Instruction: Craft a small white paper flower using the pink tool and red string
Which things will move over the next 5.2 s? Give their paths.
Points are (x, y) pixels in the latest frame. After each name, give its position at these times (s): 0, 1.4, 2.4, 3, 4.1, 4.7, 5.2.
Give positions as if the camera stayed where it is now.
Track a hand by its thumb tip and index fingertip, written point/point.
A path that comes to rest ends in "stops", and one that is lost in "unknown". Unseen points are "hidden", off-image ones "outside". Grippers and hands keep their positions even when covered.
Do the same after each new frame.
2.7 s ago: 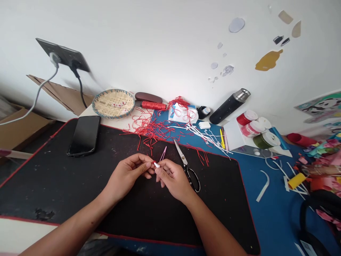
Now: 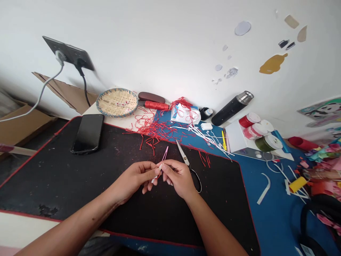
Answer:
right hand: (161, 164)/(154, 167) (163, 165)/(158, 168) (163, 164)/(161, 172) (163, 164)/(162, 171) stops

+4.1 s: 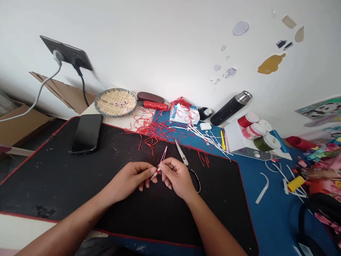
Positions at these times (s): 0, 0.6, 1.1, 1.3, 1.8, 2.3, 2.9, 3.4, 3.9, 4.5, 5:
white paper piece tied with red string: (157, 171) (158, 171) (158, 171) (156, 167) (157, 167) (155, 167) (156, 167) (155, 165) (155, 165) (156, 166) (152, 168)
left hand: (159, 169)/(157, 181) (161, 169)/(157, 179) (160, 175)/(159, 180) (159, 170)/(157, 175) (158, 166)/(154, 171) (157, 163)/(153, 171) (158, 166)/(156, 166) (159, 172)/(158, 168) (154, 168)/(156, 167) (154, 168)/(156, 168) (152, 164)/(150, 172)
right hand: (160, 163)/(160, 169) (160, 164)/(159, 169) (159, 165)/(159, 169) (160, 165)/(158, 169) (155, 169)/(155, 173) (155, 169)/(156, 174) (156, 169)/(157, 174) (155, 169)/(156, 173) (154, 169)/(155, 173) (152, 170)/(153, 173) (153, 171)/(153, 176)

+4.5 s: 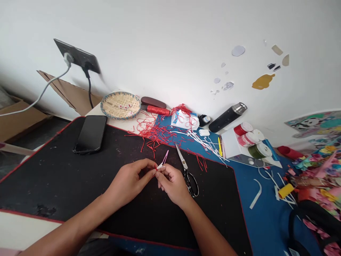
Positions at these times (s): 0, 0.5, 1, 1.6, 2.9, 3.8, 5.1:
left hand: (157, 170)/(158, 170) (155, 166)/(153, 174) (156, 163)/(151, 170) (152, 160)/(150, 167) (161, 165)/(156, 173) (161, 173)/(156, 183) (161, 167)/(159, 169)

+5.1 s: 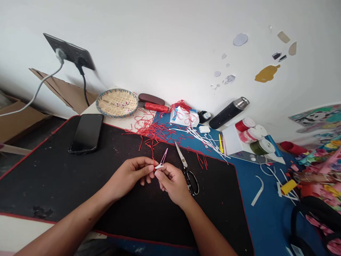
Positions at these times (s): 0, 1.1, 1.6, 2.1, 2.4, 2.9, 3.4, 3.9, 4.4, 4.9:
left hand: (159, 166)/(157, 168) (159, 168)/(160, 173) (158, 166)/(158, 168) (158, 165)/(160, 168) (159, 163)/(157, 169) (158, 162)/(154, 167) (157, 165)/(157, 169) (155, 166)/(159, 168) (156, 166)/(158, 168) (155, 161)/(155, 162)

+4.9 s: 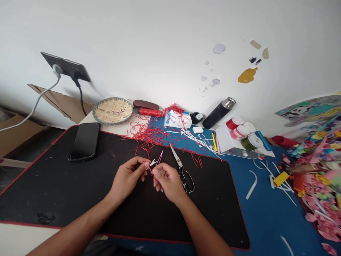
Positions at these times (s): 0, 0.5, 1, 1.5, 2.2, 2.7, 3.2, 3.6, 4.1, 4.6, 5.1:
white paper piece tied with red string: (151, 164) (153, 167) (154, 169) (152, 169) (151, 170) (149, 168) (151, 173) (152, 173) (155, 172) (153, 168) (152, 169)
left hand: (150, 163)/(150, 164) (152, 166)/(153, 168) (151, 166)/(151, 170) (151, 164)/(148, 170) (149, 163)/(149, 170) (149, 163)/(147, 169) (153, 165)/(153, 170) (152, 165)/(154, 171) (157, 173)/(153, 171) (154, 173)/(152, 166) (154, 171)/(154, 170)
right hand: (153, 169)/(153, 175) (150, 170)/(149, 178) (151, 171)/(151, 181) (153, 172)/(154, 184) (151, 175)/(154, 185) (159, 166)/(155, 176) (156, 169)/(156, 173) (156, 169)/(156, 173) (157, 168)/(155, 168) (159, 166)/(160, 169) (158, 166)/(158, 170)

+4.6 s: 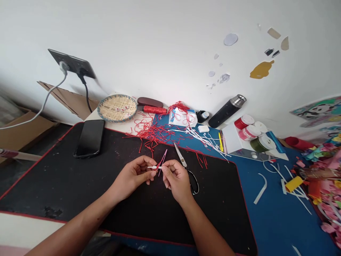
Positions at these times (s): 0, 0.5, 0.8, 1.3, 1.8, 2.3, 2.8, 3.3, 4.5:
right hand: (163, 165)/(163, 168) (161, 166)/(162, 170) (161, 167)/(160, 169) (159, 170)/(159, 169) (160, 169)/(160, 173) (160, 168)/(159, 171) (159, 168)/(158, 171) (158, 169)/(157, 172) (160, 166)/(160, 169)

